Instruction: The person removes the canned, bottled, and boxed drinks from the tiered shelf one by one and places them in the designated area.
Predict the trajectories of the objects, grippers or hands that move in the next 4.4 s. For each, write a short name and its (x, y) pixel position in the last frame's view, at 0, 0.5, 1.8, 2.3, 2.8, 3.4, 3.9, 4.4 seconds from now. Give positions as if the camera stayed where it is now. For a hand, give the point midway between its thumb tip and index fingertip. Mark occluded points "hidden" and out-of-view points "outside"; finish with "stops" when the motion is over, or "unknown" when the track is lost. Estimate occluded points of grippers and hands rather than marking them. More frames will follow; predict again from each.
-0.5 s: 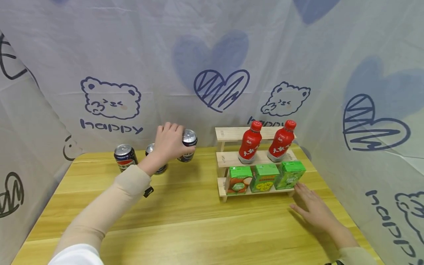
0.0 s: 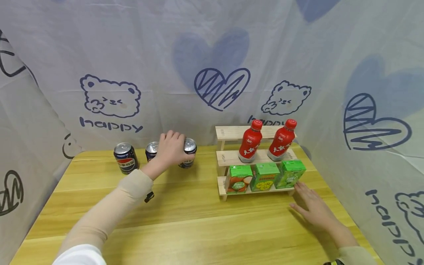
left hand: (189, 147) (189, 151) (189, 149) (189, 147) (190, 139) (211, 133) (231, 134) (244, 137)

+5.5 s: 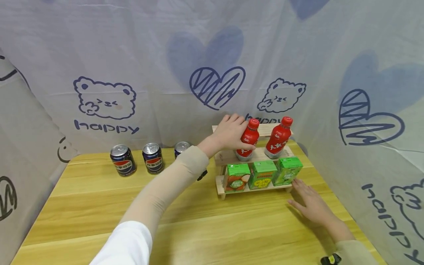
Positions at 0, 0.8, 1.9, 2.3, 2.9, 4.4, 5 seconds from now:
red drink bottle: (248, 140) (242, 142) (219, 145) (205, 151) (186, 162) (138, 179) (130, 179)
left hand: (248, 136) (242, 137) (218, 141) (205, 148) (188, 159) (140, 174) (134, 174)

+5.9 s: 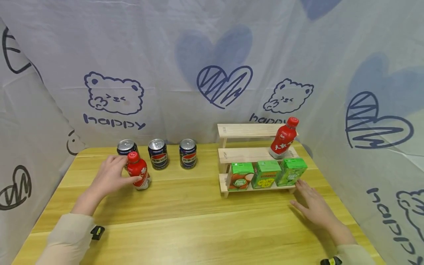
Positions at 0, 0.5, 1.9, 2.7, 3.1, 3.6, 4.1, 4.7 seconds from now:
left hand: (139, 167) (134, 160) (203, 134) (241, 124) (256, 119) (273, 118) (284, 127) (284, 133)

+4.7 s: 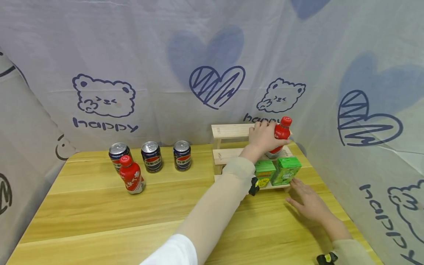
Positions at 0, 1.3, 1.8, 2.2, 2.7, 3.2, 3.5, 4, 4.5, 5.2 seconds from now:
red drink bottle: (280, 135) (278, 132) (273, 127) (266, 121) (255, 116) (235, 116) (221, 119) (200, 129) (180, 144) (169, 165)
left hand: (278, 132) (274, 132) (270, 126) (264, 121) (253, 116) (235, 114) (222, 117) (203, 124) (184, 138) (173, 159)

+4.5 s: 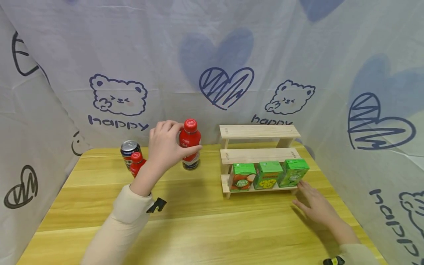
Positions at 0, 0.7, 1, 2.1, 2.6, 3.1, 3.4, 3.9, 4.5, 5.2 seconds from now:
red drink bottle: (190, 142) (178, 161) (179, 166) (177, 169) (177, 170) (177, 165) stops
left hand: (193, 137) (182, 157) (182, 162) (180, 163) (179, 162) (182, 156) (190, 151) (211, 153) (230, 163) (238, 169)

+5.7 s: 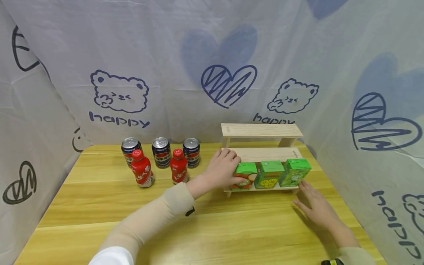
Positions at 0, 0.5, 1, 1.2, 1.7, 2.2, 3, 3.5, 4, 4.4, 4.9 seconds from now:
green and red juice box: (244, 176) (244, 176) (245, 176) (244, 176) (239, 175) (222, 175) (189, 174) (171, 180) (153, 187) (138, 191) (132, 194)
left hand: (239, 170) (240, 170) (240, 172) (240, 172) (233, 171) (220, 169) (188, 171) (170, 177) (154, 182) (139, 186) (135, 187)

